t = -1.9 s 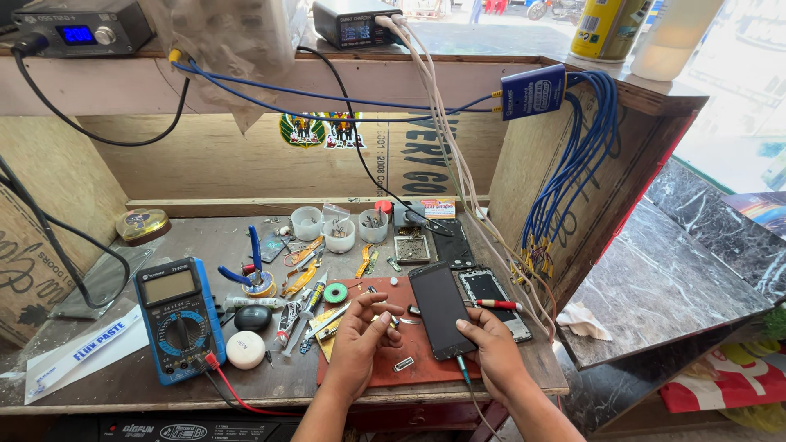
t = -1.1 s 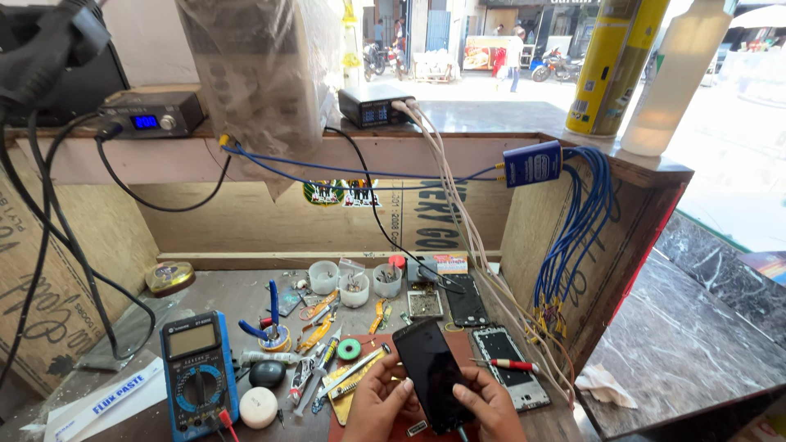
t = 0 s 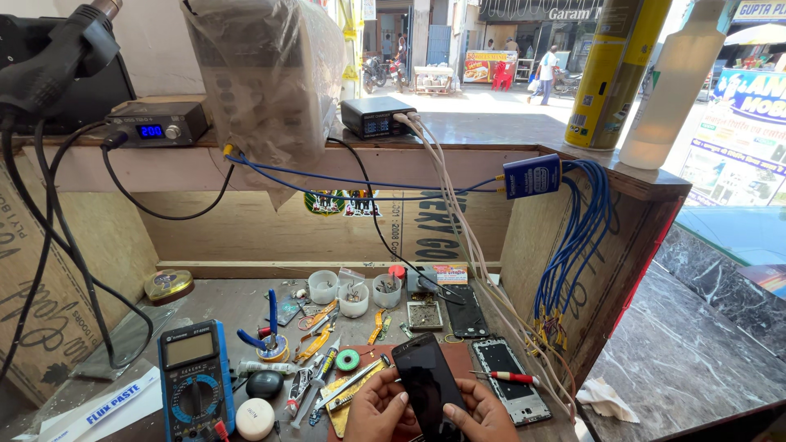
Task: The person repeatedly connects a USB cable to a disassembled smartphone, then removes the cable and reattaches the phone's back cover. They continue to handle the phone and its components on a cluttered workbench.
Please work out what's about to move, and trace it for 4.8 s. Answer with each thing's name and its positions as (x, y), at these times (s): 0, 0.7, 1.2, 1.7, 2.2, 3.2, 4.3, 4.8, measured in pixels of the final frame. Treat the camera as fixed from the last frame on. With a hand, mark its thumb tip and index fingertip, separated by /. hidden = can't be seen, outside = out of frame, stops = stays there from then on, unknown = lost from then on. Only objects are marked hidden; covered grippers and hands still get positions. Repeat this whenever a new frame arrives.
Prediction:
black smartphone with loose screen: (430, 387) (431, 390) (427, 396) (433, 404) (433, 413) (434, 418) (440, 402) (438, 407)
left hand: (408, 387)/(408, 361) (403, 387)/(388, 352) (414, 393)/(390, 359) (417, 389)/(395, 373) (431, 400)/(398, 376) (428, 404)/(398, 382) (418, 406)/(394, 376) (392, 392)/(393, 385)
right hand: (444, 400)/(444, 377) (444, 404)/(441, 381) (441, 414)/(442, 390) (462, 403)/(447, 399) (447, 436)/(435, 400) (448, 429)/(435, 404) (470, 400)/(454, 386) (464, 408)/(446, 394)

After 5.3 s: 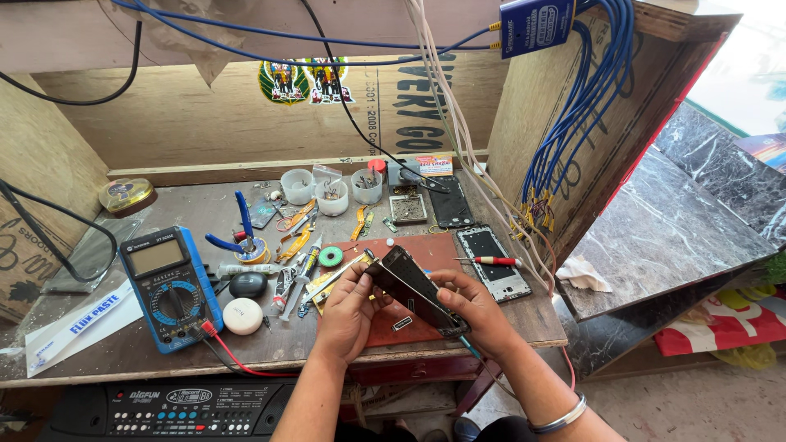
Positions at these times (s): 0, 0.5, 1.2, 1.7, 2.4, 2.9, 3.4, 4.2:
USB cable with teal plug: (473, 351) (470, 347) (468, 345) (459, 340) stops
left hand: (366, 275)/(373, 269) (369, 276)/(375, 269) (416, 298)/(379, 249) (418, 294)/(386, 251) (409, 290)/(380, 254) stops
right hand: (441, 293)/(426, 280) (446, 285)/(433, 272) (444, 286)/(432, 273) (428, 298)/(418, 279) stops

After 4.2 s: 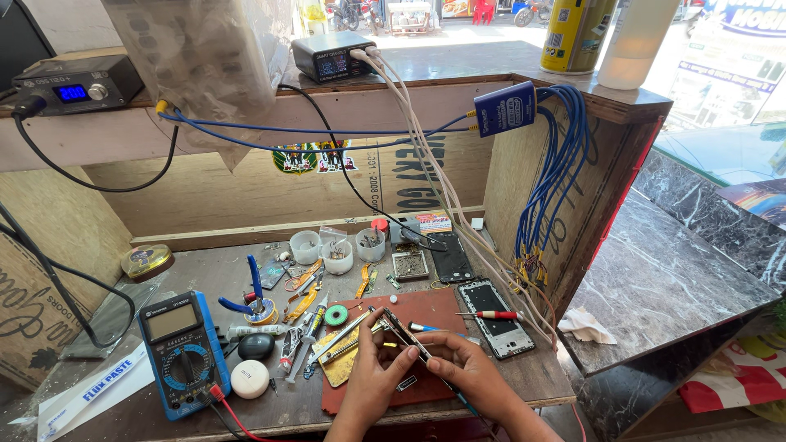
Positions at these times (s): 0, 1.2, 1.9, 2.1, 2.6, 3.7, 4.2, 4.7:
USB cable with teal plug: (467, 403) (467, 405) (473, 410) (472, 409) (469, 409) hidden (492, 431) (494, 436)
left hand: (412, 349)/(385, 311) (410, 351)/(380, 302) (418, 363)/(378, 300) (418, 361)/(382, 301) (416, 362)/(388, 301) (411, 360)/(392, 305) (411, 355)/(399, 327) (415, 351)/(394, 307)
right hand: (428, 361)/(416, 340) (432, 364)/(423, 328) (444, 372)/(445, 304) (439, 375)/(437, 306) (428, 386)/(422, 320) (409, 389)/(402, 335) (407, 398)/(397, 336) (411, 400)/(402, 331)

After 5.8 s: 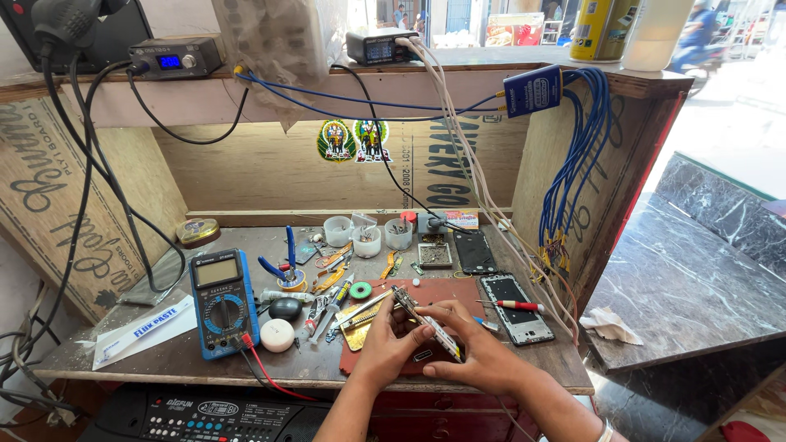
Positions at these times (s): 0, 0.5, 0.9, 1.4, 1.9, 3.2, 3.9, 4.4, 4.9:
left hand: (429, 328)/(415, 301) (429, 328)/(412, 289) (431, 328)/(412, 282) (431, 328)/(411, 283) (431, 331)/(409, 285) (432, 332)/(408, 289) (433, 331)/(408, 290) (433, 331)/(410, 292) (437, 330)/(411, 285)
right hand: (426, 376)/(414, 310) (426, 377)/(419, 309) (442, 356)/(433, 298) (430, 366)/(424, 309) (426, 363)/(421, 315) (421, 362)/(424, 310) (423, 365)/(424, 311) (424, 367)/(424, 311) (436, 337)/(429, 306)

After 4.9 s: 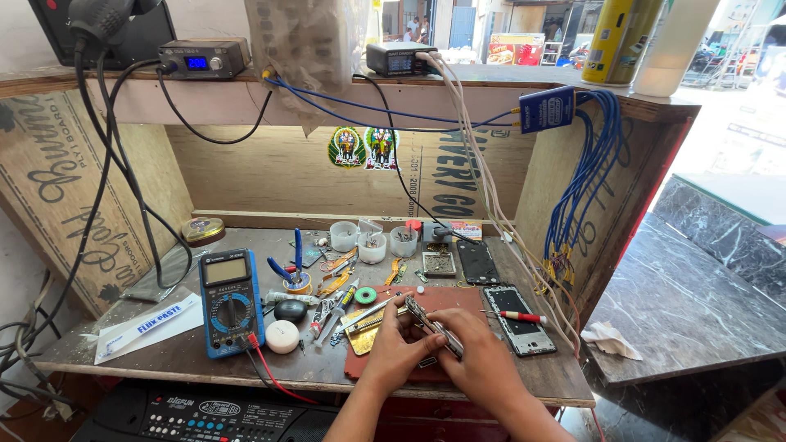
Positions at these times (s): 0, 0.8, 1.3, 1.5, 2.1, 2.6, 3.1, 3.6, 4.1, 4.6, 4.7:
left hand: (442, 340)/(416, 294) (403, 310)/(414, 293) (405, 311)/(412, 293) (404, 312)/(412, 294) (403, 312)/(410, 295) (403, 310)/(411, 294) (407, 312)/(409, 295) stops
right hand: (441, 347)/(435, 316) (416, 350)/(427, 315) (419, 350)/(424, 322) (419, 348)/(423, 321) (421, 347)/(423, 319) (421, 348)/(421, 320) (425, 348)/(420, 322) (426, 349)/(421, 326) (426, 350)/(429, 307) (428, 347)/(433, 309) (428, 347)/(435, 306)

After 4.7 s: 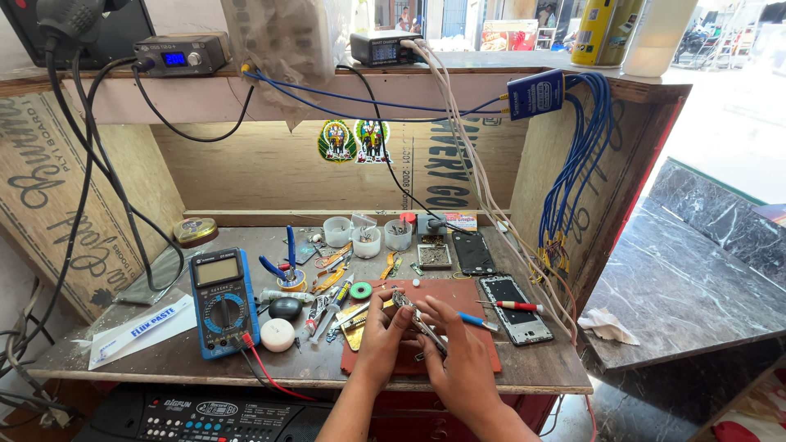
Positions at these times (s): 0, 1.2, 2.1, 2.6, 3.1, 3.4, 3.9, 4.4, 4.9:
black smartphone with loose screen: (418, 320) (433, 313) (428, 312) (428, 313) (426, 313) (420, 309) (410, 322) stops
left hand: (406, 307)/(402, 294) (412, 302)/(402, 296) (414, 304)/(405, 284) (415, 304)/(406, 284) (414, 305)/(405, 285) (412, 308)/(403, 285) (388, 316)/(404, 288) stops
right hand: (423, 340)/(429, 299) (440, 303)/(453, 287) (431, 308)/(438, 275) (431, 308)/(437, 271) (432, 309)/(436, 274) (427, 316)/(433, 280) (407, 344)/(416, 314) (405, 349)/(413, 316) (405, 348)/(411, 320)

